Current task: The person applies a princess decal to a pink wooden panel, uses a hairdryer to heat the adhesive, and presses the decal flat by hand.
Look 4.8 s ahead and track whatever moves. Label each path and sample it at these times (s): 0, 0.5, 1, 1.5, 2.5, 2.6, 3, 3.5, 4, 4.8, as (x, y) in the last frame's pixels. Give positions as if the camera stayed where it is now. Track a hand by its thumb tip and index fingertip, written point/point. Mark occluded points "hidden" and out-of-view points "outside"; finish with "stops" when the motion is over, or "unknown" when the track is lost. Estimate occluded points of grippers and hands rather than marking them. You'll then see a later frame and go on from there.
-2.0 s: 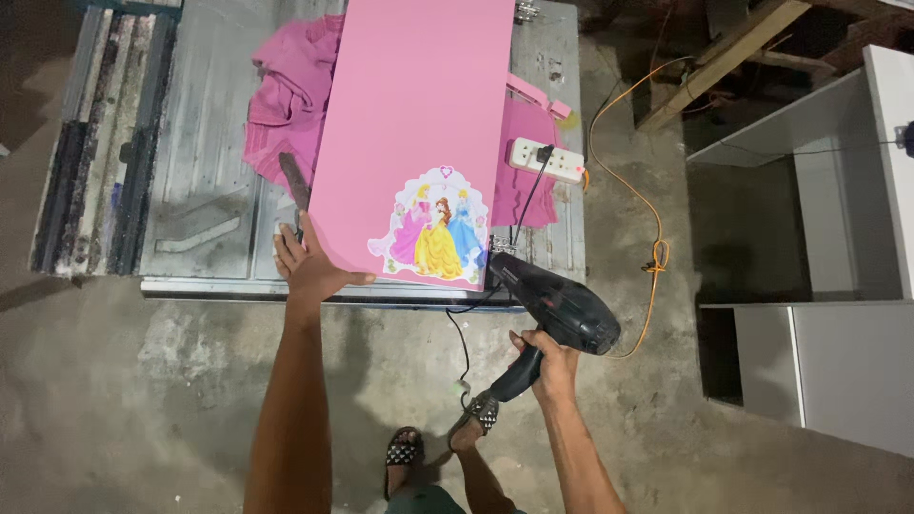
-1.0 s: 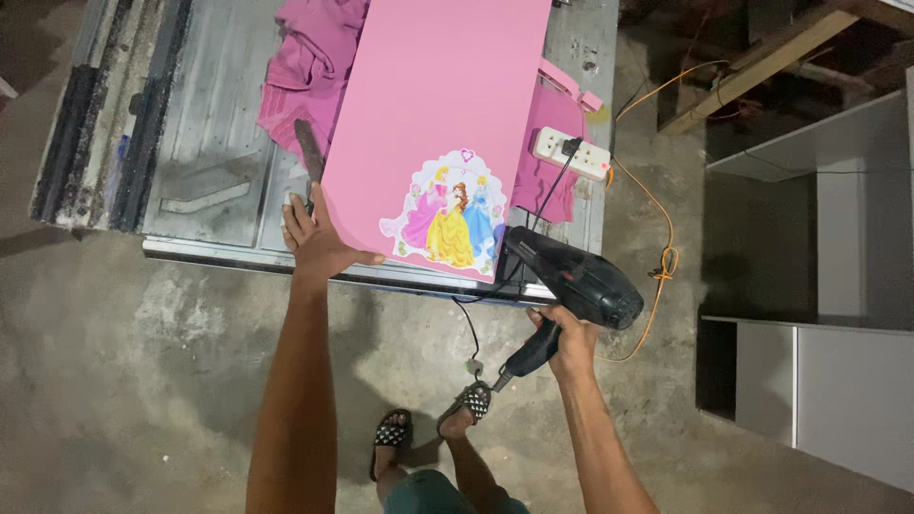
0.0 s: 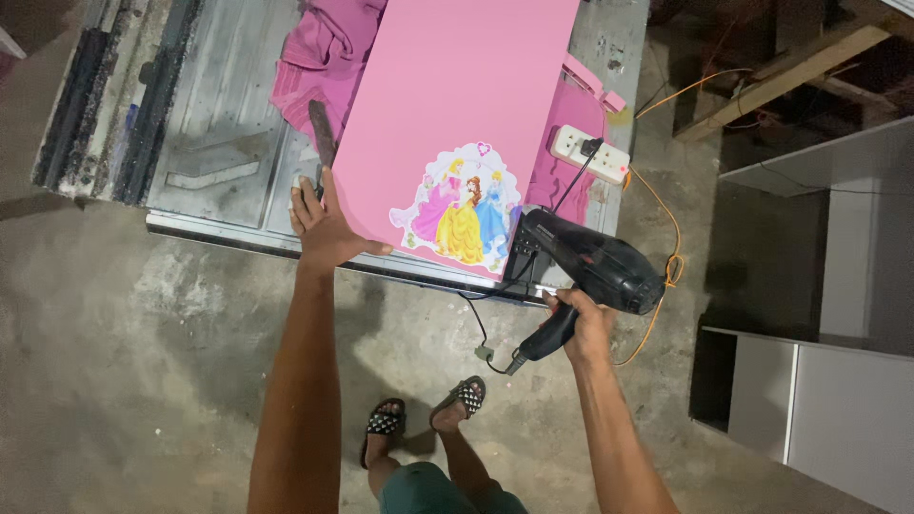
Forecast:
black hairdryer: (597, 268) (600, 261) (600, 256) (602, 249) (603, 236) (602, 236) (599, 230) (600, 225) (602, 216) (597, 203)
right hand: (552, 289)/(564, 293) (551, 280)/(566, 287) (553, 280)/(566, 286) (555, 272)/(570, 282) (563, 256)/(577, 255) (562, 254)/(573, 253) (559, 247)/(569, 249) (561, 247)/(574, 254) (557, 247)/(571, 245) (556, 234)/(569, 238)

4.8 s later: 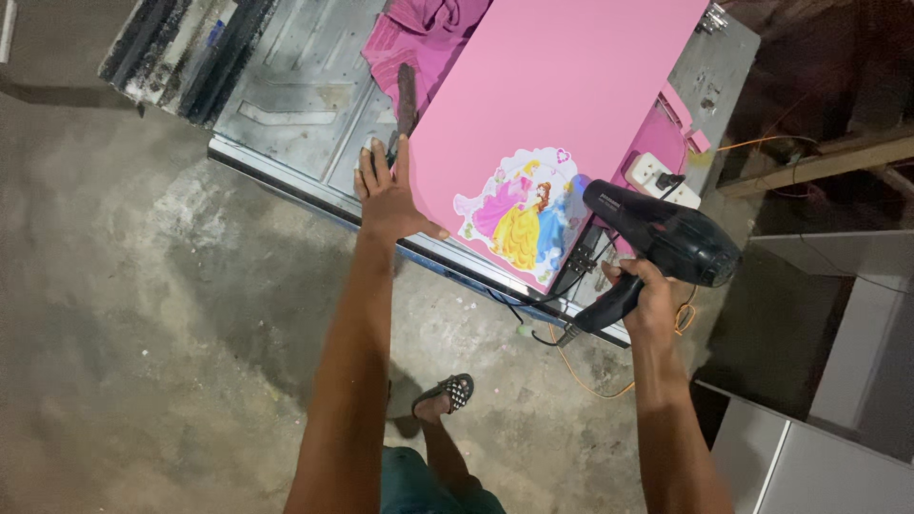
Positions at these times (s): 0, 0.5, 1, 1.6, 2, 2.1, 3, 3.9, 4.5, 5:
black hairdryer: (667, 238) (669, 228) (670, 217) (669, 207) (668, 195) (671, 192) (665, 171) (656, 164) (645, 164) (642, 163)
right hand: (615, 259)/(626, 266) (616, 251)/(623, 254) (622, 231)/(633, 233) (621, 229)/(630, 232) (621, 220)/(630, 221) (625, 215)/(630, 215) (611, 202)/(624, 195) (605, 192)/(618, 188) (596, 196)/(609, 193) (597, 198)/(611, 189)

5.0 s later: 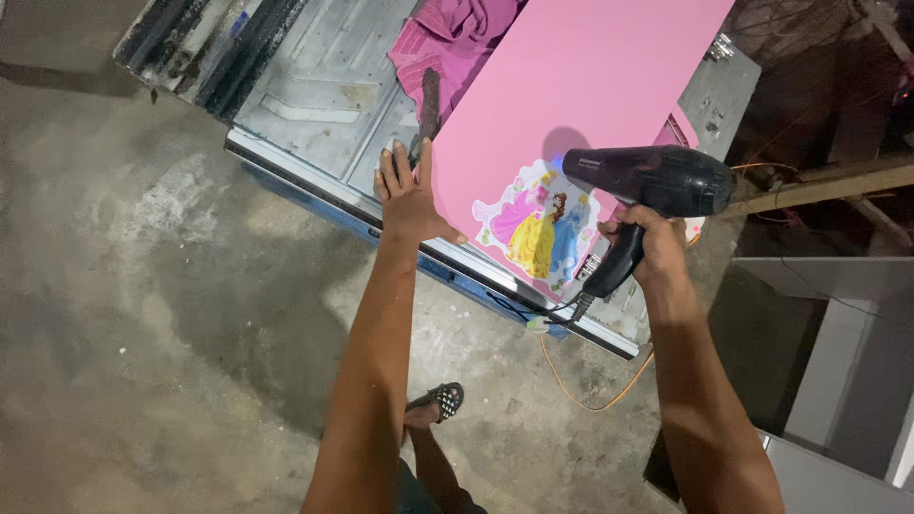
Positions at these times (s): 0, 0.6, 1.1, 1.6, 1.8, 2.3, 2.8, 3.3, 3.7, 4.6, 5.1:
black hairdryer: (657, 181) (651, 177) (646, 178) (646, 177) (644, 175) (633, 177) (624, 178) (626, 180) (618, 181) (610, 193) (605, 198)
right hand: (612, 213)/(625, 204) (607, 211)/(621, 202) (601, 214)/(616, 204) (601, 214)/(617, 202) (598, 214)/(612, 202) (591, 215)/(604, 201) (583, 220)/(596, 207) (586, 220)/(598, 206) (578, 225)/(592, 207) (572, 232)/(583, 221) (567, 239)/(580, 228)

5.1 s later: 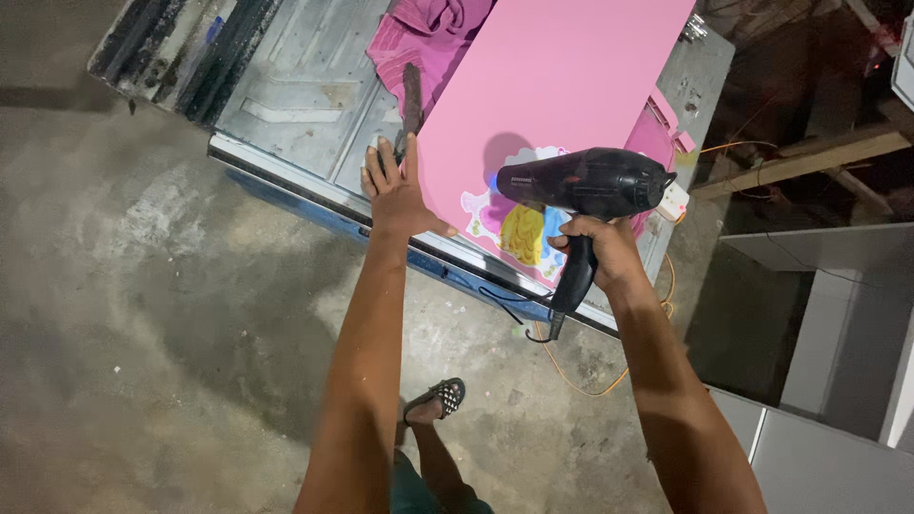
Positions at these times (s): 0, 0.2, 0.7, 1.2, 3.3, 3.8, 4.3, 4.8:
black hairdryer: (591, 184) (588, 188) (579, 194) (567, 197) (786, 383) (845, 338) (825, 143) (456, 40)
left hand: (454, 236)/(406, 135) (456, 235)/(406, 134) (455, 236)/(407, 135) (457, 235)/(407, 134) (555, 310)/(546, 285) (576, 415)/(571, 398) (561, 392)/(573, 371) (353, 314)/(347, 302)
right hand: (557, 227)/(569, 216) (555, 232)/(568, 218) (545, 241)/(558, 228) (535, 245)/(544, 233) (751, 401)/(700, 343) (806, 351)/(763, 298) (798, 157)/(725, 137) (440, 51)/(401, 61)

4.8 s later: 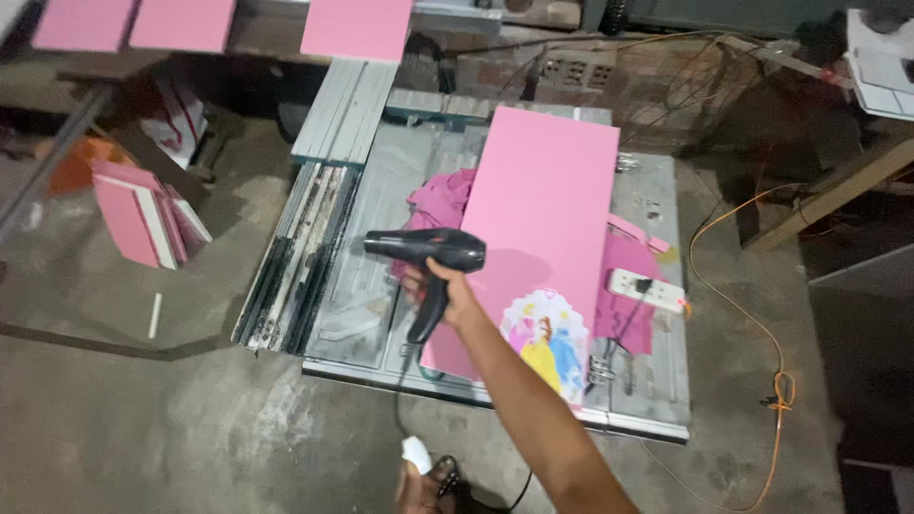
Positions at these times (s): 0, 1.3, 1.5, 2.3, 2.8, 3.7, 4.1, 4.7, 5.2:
black hairdryer: (434, 251) (391, 218) stops
left hand: (422, 465)/(417, 455) (398, 321)/(398, 299) (451, 327)/(438, 292) (449, 322)/(442, 286) stops
right hand: (428, 259)/(407, 271) (505, 332)/(517, 306) (500, 327)/(508, 300) (523, 310)/(532, 288) (543, 306)/(552, 281) (549, 274)/(616, 287) (562, 286)/(599, 278) (580, 301)/(600, 271) (580, 301)/(602, 273)

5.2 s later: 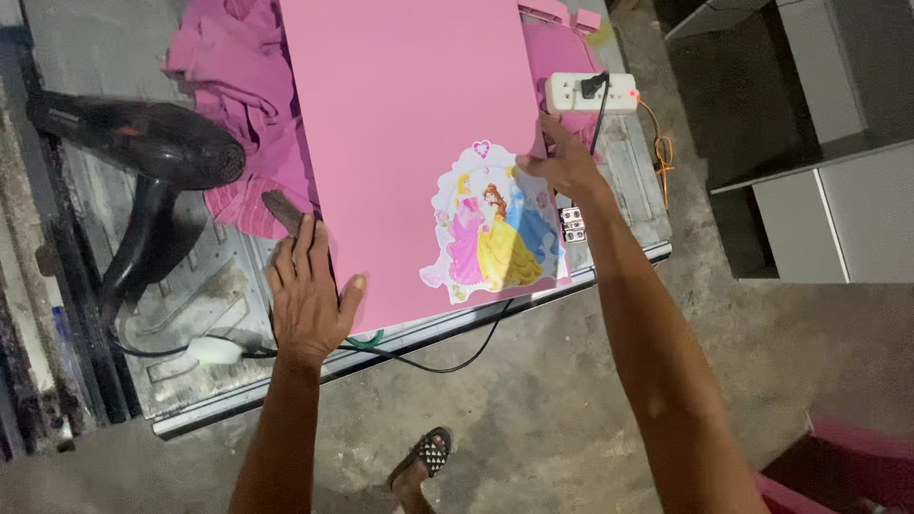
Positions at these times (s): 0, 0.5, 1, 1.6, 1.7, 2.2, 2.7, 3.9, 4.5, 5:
right hand: (517, 167)/(532, 116) (534, 187)/(537, 142) (550, 205)/(561, 159) (549, 237)/(628, 209) (551, 236)/(622, 211) (563, 239)/(570, 246) (543, 255)/(569, 264) (489, 278)/(541, 287) (457, 289)/(533, 296) (470, 286)/(528, 292)

